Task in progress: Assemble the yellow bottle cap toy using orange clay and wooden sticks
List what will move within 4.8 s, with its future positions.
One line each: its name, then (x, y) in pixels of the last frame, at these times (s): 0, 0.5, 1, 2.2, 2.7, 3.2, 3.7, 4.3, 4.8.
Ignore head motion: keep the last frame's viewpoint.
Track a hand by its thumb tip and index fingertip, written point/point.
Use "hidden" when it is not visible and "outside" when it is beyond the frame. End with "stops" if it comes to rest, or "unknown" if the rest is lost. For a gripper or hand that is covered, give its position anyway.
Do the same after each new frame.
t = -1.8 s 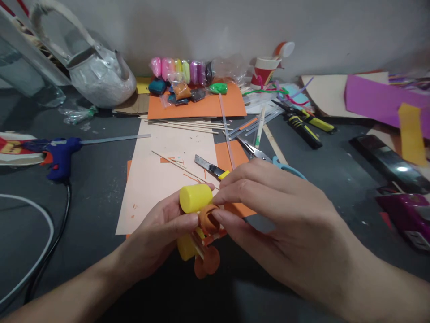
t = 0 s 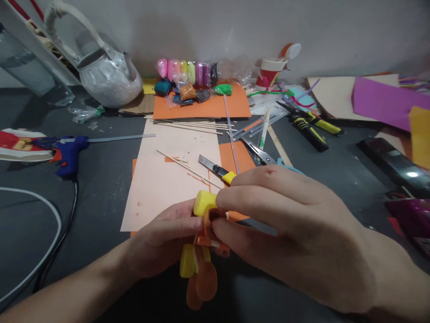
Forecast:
yellow bottle cap and orange clay toy: (203, 248) (204, 249) (203, 250) (198, 236) (200, 234) (204, 251) (206, 264) stops
left hand: (211, 218)/(230, 226) (213, 222)/(224, 233) (216, 223)/(228, 234) (201, 207)/(221, 188) (198, 212)/(214, 180) (208, 223)/(228, 214) (214, 238)/(233, 237) (214, 238)/(226, 247) (213, 240)/(231, 242)
right hand: (222, 212)/(224, 226) (223, 218)/(229, 233) (225, 224)/(226, 238) (218, 223)/(216, 222) (218, 229)/(221, 232) (225, 221)/(195, 209) (221, 243)/(202, 233) (221, 243)/(205, 233) (219, 250)/(208, 238)

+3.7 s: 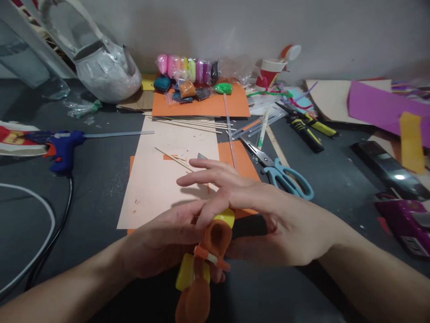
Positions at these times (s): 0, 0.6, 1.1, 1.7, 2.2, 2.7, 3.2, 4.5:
yellow bottle cap and orange clay toy: (205, 261) (204, 261) (205, 263) (207, 262) (209, 266) (210, 268) (203, 237) (208, 245)
left hand: (213, 235)/(232, 234) (212, 236)/(225, 244) (212, 237)/(229, 239) (212, 233)/(220, 253) (219, 239)/(229, 253) (220, 239)/(238, 235) (202, 213)/(219, 193) (210, 221)/(228, 207)
right hand: (219, 241)/(201, 231) (220, 240)/(204, 230) (218, 247)/(207, 235) (226, 241)/(208, 229) (219, 257)/(203, 238) (219, 261)/(209, 251) (226, 201)/(207, 173) (238, 237)/(204, 194)

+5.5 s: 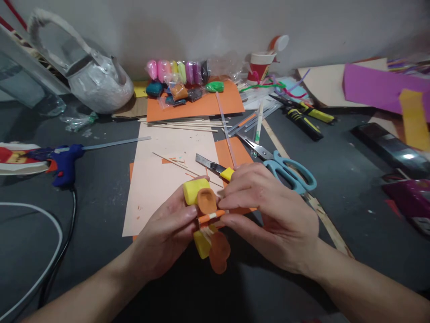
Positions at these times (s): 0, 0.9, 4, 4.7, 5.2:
yellow bottle cap and orange clay toy: (210, 224) (200, 219) (203, 229) stops
left hand: (206, 205)/(215, 188) (190, 193)/(194, 188) (200, 224)/(200, 221) (199, 217)/(198, 221) (201, 218)/(199, 213)
right hand: (216, 218)/(219, 214) (211, 199)/(212, 203) (205, 208)/(211, 221) (206, 206)/(213, 222) (209, 204)/(214, 219)

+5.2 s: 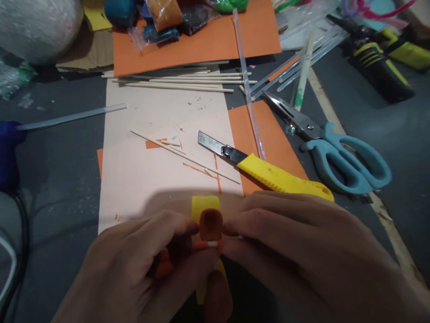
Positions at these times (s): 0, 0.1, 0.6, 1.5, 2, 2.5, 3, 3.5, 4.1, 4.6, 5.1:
yellow bottle cap and orange clay toy: (212, 251) (212, 251) (211, 254) (210, 261) stops
left hand: (208, 244)/(205, 236) (207, 241)/(203, 218) (209, 244)/(215, 223) (197, 227)/(202, 204) (200, 243)/(201, 213) (207, 248)/(203, 237) (221, 243)/(215, 224) (203, 255)/(214, 246) (200, 248)/(215, 233) (196, 249)/(205, 250) (199, 245)/(207, 244)
right hand: (223, 233)/(231, 251) (228, 218)/(226, 227) (236, 211)/(224, 243) (250, 194)/(238, 215) (238, 220)/(223, 222) (233, 246)/(232, 256) (230, 248)/(224, 256) (234, 250)/(235, 267) (235, 247)/(239, 267) (237, 249)/(236, 267) (234, 249)/(238, 270)

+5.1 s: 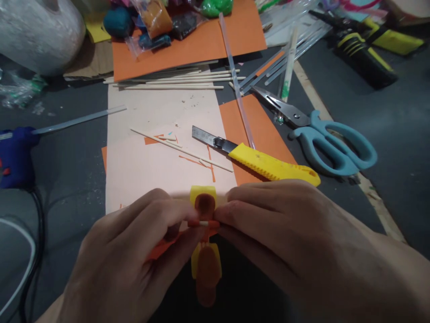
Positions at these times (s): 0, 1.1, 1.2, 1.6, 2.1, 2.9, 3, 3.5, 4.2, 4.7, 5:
left hand: (192, 220)/(199, 219) (192, 226)/(191, 214) (197, 229)/(194, 221) (196, 229)/(197, 230) (198, 221)/(197, 220) (193, 221)/(196, 215) (194, 222)/(200, 219) (197, 226)/(210, 219) (202, 225)/(188, 231) (205, 213)/(194, 225) (203, 215)/(194, 223)
right hand: (224, 225)/(229, 243) (224, 221)/(222, 235) (223, 220)/(227, 236) (223, 227)/(226, 242) (220, 226)/(225, 239) (219, 225)/(219, 234) (221, 225)/(217, 232) (220, 224)/(219, 236) (221, 227)/(223, 240) (222, 199)/(208, 214) (219, 200)/(201, 210)

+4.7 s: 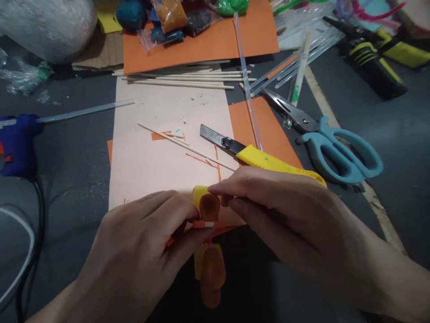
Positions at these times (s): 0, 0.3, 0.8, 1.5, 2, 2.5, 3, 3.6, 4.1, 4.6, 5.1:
yellow bottle cap and orange clay toy: (209, 240) (208, 239) (209, 238) (210, 238) (225, 222) (231, 219) (220, 194) (220, 198) stops
left hand: (214, 213)/(201, 224) (211, 214)/(201, 222) (209, 217)/(199, 215) (204, 220)/(208, 190) (211, 207)/(185, 203) (216, 218)/(210, 208) (202, 203)/(205, 179) (204, 196)/(209, 188) (202, 199)/(209, 194) (204, 200)/(202, 199) (204, 199)/(203, 201)
right hand: (233, 199)/(217, 214) (229, 201)/(210, 209) (231, 200)/(214, 210) (236, 192)/(221, 199) (233, 196)/(223, 199) (248, 193)/(239, 193) (240, 200)/(233, 171) (216, 207)/(206, 182) (213, 209)/(203, 187) stops

